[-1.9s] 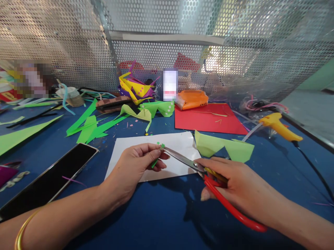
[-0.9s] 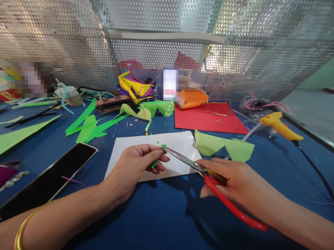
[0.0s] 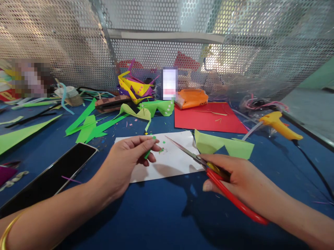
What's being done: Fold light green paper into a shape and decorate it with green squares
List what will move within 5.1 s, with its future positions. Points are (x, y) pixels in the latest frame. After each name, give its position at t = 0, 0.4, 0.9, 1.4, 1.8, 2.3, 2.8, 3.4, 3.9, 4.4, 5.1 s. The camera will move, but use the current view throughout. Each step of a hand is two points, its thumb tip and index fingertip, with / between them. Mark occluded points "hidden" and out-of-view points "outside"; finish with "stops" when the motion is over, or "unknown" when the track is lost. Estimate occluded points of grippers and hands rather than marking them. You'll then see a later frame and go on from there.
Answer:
red and yellow handled scissors: (213, 171) (214, 166) (213, 167) (209, 175) (208, 178) (208, 178) (206, 178) (211, 161) (190, 194) (184, 197) (186, 200)
small green paper strip: (149, 150) (131, 131) (135, 133) (154, 157) (154, 162) (154, 162) (155, 163) (146, 131) (137, 137) hidden hidden
left hand: (160, 139)/(159, 144) (139, 122)/(139, 122) (145, 126)/(144, 129) (163, 147)/(166, 150) (164, 149)/(167, 154) (164, 149)/(167, 154) (164, 151)/(166, 156) (148, 134)/(150, 133) (139, 130)/(144, 135) (123, 134)/(131, 133) (135, 151)/(144, 152)
right hand: (201, 182)/(195, 164) (199, 173)/(197, 156) (200, 177)/(197, 156) (198, 189)/(192, 165) (198, 188)/(190, 167) (196, 191)/(191, 171) (196, 192)/(193, 174) (202, 169)/(200, 152) (198, 207)/(186, 185) (200, 212)/(195, 201) (151, 135)/(154, 137)

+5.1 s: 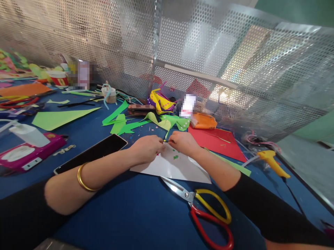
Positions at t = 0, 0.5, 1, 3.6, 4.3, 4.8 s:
folded light green paper shape: (233, 165) (233, 165) (233, 165) (171, 145) (189, 154) (190, 183)
yellow glue gun: (271, 162) (271, 162) (271, 162) (316, 154) (245, 158) (238, 162)
right hand: (170, 142)/(171, 144) (174, 146)/(171, 148) (224, 161)/(221, 161) (290, 146)/(283, 146) (222, 163)/(225, 159) (225, 167)/(220, 166)

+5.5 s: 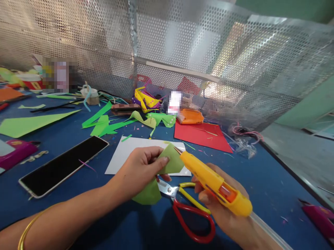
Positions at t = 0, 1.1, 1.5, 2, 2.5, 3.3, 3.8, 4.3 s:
folded light green paper shape: (159, 172) (160, 173) (160, 173) (161, 173) (160, 173) (161, 173) (160, 173) (145, 161)
yellow glue gun: (213, 182) (208, 183) (208, 184) (208, 183) (207, 183) (205, 184) (209, 184) (253, 149)
left hand: (174, 159)/(170, 166) (175, 160)/(169, 169) (176, 160)/(171, 168) (176, 159)/(171, 168) (175, 160)/(172, 168) (174, 160)/(170, 168) (175, 159)/(172, 166) (161, 144)/(159, 145)
right hand: (198, 192)/(198, 185) (190, 190)/(201, 192) (190, 190)/(201, 192) (190, 189)/(203, 193) (189, 188)/(202, 192) (190, 190)/(203, 194) (194, 190)/(203, 193) (239, 150)/(239, 154)

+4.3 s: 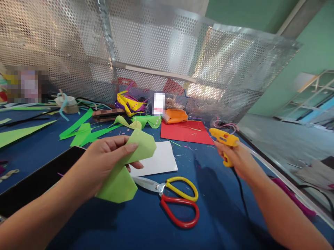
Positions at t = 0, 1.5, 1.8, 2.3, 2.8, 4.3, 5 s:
folded light green paper shape: (127, 164) (116, 158) (112, 157) (109, 161) (111, 163) (110, 163) (131, 150)
yellow glue gun: (225, 140) (237, 150) stops
left hand: (141, 145)/(141, 147) (129, 139)/(130, 142) (125, 139)/(128, 141) (122, 139)/(123, 146) (126, 142)/(125, 149) (124, 141)/(125, 146) (144, 134)/(143, 133)
right hand: (215, 142)/(216, 146) (233, 146)/(249, 146) (176, 149)/(173, 151) (144, 149)/(142, 150) (146, 149)/(144, 150) (146, 147)/(145, 150) (149, 136)/(151, 138)

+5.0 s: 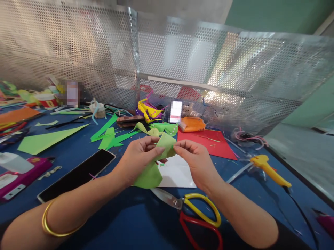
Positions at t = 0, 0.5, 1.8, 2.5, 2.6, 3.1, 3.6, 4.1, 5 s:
folded light green paper shape: (156, 161) (159, 162) (163, 161) (163, 160) (164, 161) (161, 165) (162, 169) (161, 171) (159, 167)
tiny green paper square: (174, 146) (176, 144) (170, 156) (179, 146) (177, 148) (175, 148) (172, 148) (171, 149) (166, 146)
left hand: (169, 147)/(166, 144) (167, 152)/(168, 152) (167, 155)/(170, 163) (166, 154)/(168, 161) (167, 156)/(169, 165) (169, 150)/(169, 149) (172, 153)/(173, 154) (172, 153)/(172, 157) (167, 149)/(167, 150)
right hand: (173, 148)/(174, 150) (179, 146)/(177, 148) (172, 153)/(173, 155) (178, 145)/(181, 151) (177, 148)/(179, 152) (177, 148)/(177, 152) (174, 148)/(175, 152) (173, 148)/(175, 152) (174, 147)/(178, 141)

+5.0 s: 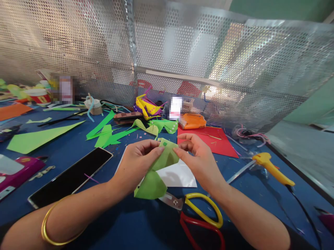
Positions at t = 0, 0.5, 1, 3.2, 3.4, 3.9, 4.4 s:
folded light green paper shape: (158, 167) (155, 171) (157, 168) (155, 173) (156, 176) (157, 182) (158, 182)
yellow glue gun: (270, 167) (270, 167) (270, 167) hidden (223, 175) (205, 189) (204, 189)
tiny green paper square: (165, 144) (163, 147) (165, 145) (162, 145) (166, 149) (169, 154) (169, 153)
left hand: (167, 148)/(166, 149) (166, 147)/(165, 151) (171, 154)/(170, 159) (168, 158)/(166, 163) (170, 163)/(169, 168) (173, 169)/(174, 173) (173, 168)/(174, 171)

